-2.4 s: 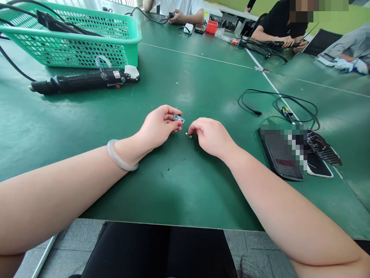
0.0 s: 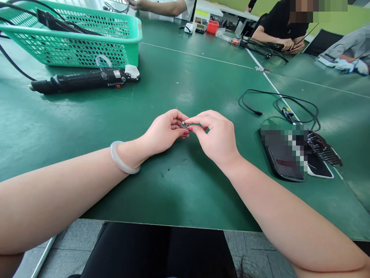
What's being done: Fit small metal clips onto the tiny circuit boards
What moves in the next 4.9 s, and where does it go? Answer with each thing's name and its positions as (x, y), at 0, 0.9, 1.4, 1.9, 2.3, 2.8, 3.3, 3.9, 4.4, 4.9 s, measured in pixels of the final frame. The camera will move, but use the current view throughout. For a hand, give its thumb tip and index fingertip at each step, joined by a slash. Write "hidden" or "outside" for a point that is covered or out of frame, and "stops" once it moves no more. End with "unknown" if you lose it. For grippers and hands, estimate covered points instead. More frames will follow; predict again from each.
tiny circuit board: (184, 126) (186, 129) (187, 129) (187, 131) (187, 133) stops
left hand: (188, 132)/(188, 124) (188, 135)/(187, 127) (188, 136)/(188, 129) (188, 138)/(189, 130) stops
right hand: (193, 125)/(184, 123) (193, 128)/(181, 126) (193, 129)/(185, 128) (192, 132)/(185, 128) (191, 134)/(186, 132) (194, 127)/(186, 131) (194, 132)/(186, 134) stops

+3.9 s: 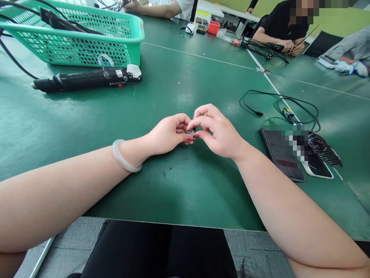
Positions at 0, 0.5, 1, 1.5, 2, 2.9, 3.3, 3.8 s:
tiny circuit board: (191, 133) (191, 133) (191, 133) (191, 132) (191, 132) (187, 124) stops
left hand: (193, 138)/(191, 132) (193, 139)/(192, 132) (192, 138)/(191, 132) (192, 138)/(191, 132) (193, 137)/(192, 130) (190, 129)/(189, 121) (188, 132)/(186, 119) (188, 132)/(186, 119)
right hand: (197, 131)/(188, 133) (198, 132)/(188, 132) (196, 133)/(189, 131) (196, 132)/(189, 132) (197, 131)/(188, 128) (190, 129)/(190, 127) (187, 127)/(186, 124) (186, 125)/(185, 123)

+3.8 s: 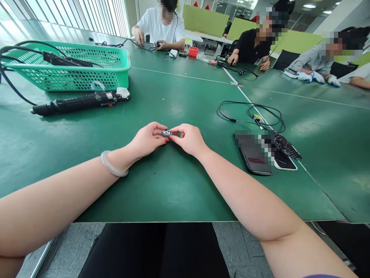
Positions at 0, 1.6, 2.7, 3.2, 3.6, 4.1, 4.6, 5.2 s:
tiny circuit board: (167, 133) (164, 132) (66, 150) (60, 152) (66, 154) hidden hidden hidden
left hand: (170, 141)/(167, 130) (165, 127)/(166, 128) (65, 150)/(75, 149) (69, 151)/(70, 150) unknown
right hand: (168, 136)/(168, 134) (165, 137)/(166, 137) (171, 134)/(168, 132) (171, 134)/(168, 133) (171, 135)/(168, 133) (169, 140)/(166, 137) (167, 144)/(165, 140) (167, 139)/(163, 140)

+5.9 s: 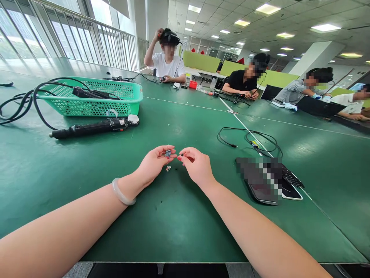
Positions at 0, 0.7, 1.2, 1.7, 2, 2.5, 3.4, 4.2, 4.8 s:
left hand: (172, 158)/(175, 149) (178, 158)/(180, 153) (177, 158)/(179, 153) (177, 161)/(179, 151) (178, 160)/(180, 152) (178, 160)/(179, 153) (177, 165)/(181, 152) (175, 162)/(182, 155) (175, 162)/(182, 155)

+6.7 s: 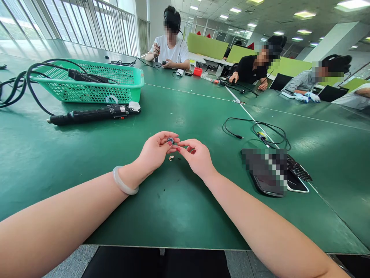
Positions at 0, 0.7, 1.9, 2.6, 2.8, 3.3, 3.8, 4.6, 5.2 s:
tiny circuit board: (171, 141) (170, 140) (170, 143) (173, 146) (175, 148) (177, 148) (174, 142) (167, 139) (168, 139)
small metal clip: (171, 158) (176, 155) (177, 154) (179, 150) (178, 149) (180, 148) (179, 152) hidden hidden
left hand: (172, 142)/(177, 137) (175, 141)/(173, 138) (169, 144)/(174, 139) (173, 149)/(177, 141) (177, 149)/(179, 143) (178, 148)/(179, 144) (174, 144)/(174, 139) (166, 138)/(167, 136) (168, 139)/(170, 136)
right hand: (177, 148)/(176, 147) (180, 151)/(177, 156) (183, 152)/(179, 156) (183, 148)/(181, 153) (182, 149)/(179, 153) (183, 146)/(179, 150) (184, 145)/(175, 142) (172, 156)/(170, 155) (176, 149)/(174, 155)

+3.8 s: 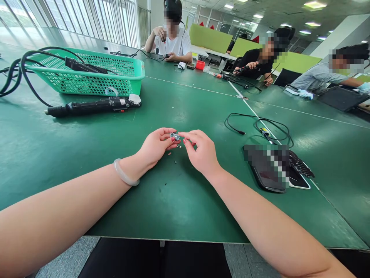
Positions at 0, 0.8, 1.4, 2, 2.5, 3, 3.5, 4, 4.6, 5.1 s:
tiny circuit board: (175, 136) (168, 133) (169, 133) (181, 145) (182, 145) (171, 136) (172, 137) (176, 139) stops
left hand: (175, 138)/(176, 133) (167, 132)/(168, 130) (169, 133)/(172, 130) (187, 144)/(185, 145) (187, 144)/(186, 145) (172, 135)/(171, 133) (176, 140)/(172, 135) (181, 143)/(178, 135) (182, 140)/(181, 136) (183, 140)/(183, 135)
right hand: (186, 139)/(177, 136) (173, 150)/(171, 149) (177, 143)/(175, 149) (187, 140)/(183, 148) (187, 140)/(183, 144) (179, 146)/(177, 147) (184, 142)/(180, 146) (188, 138)/(181, 141) (185, 141)/(178, 140) (184, 141)/(179, 140)

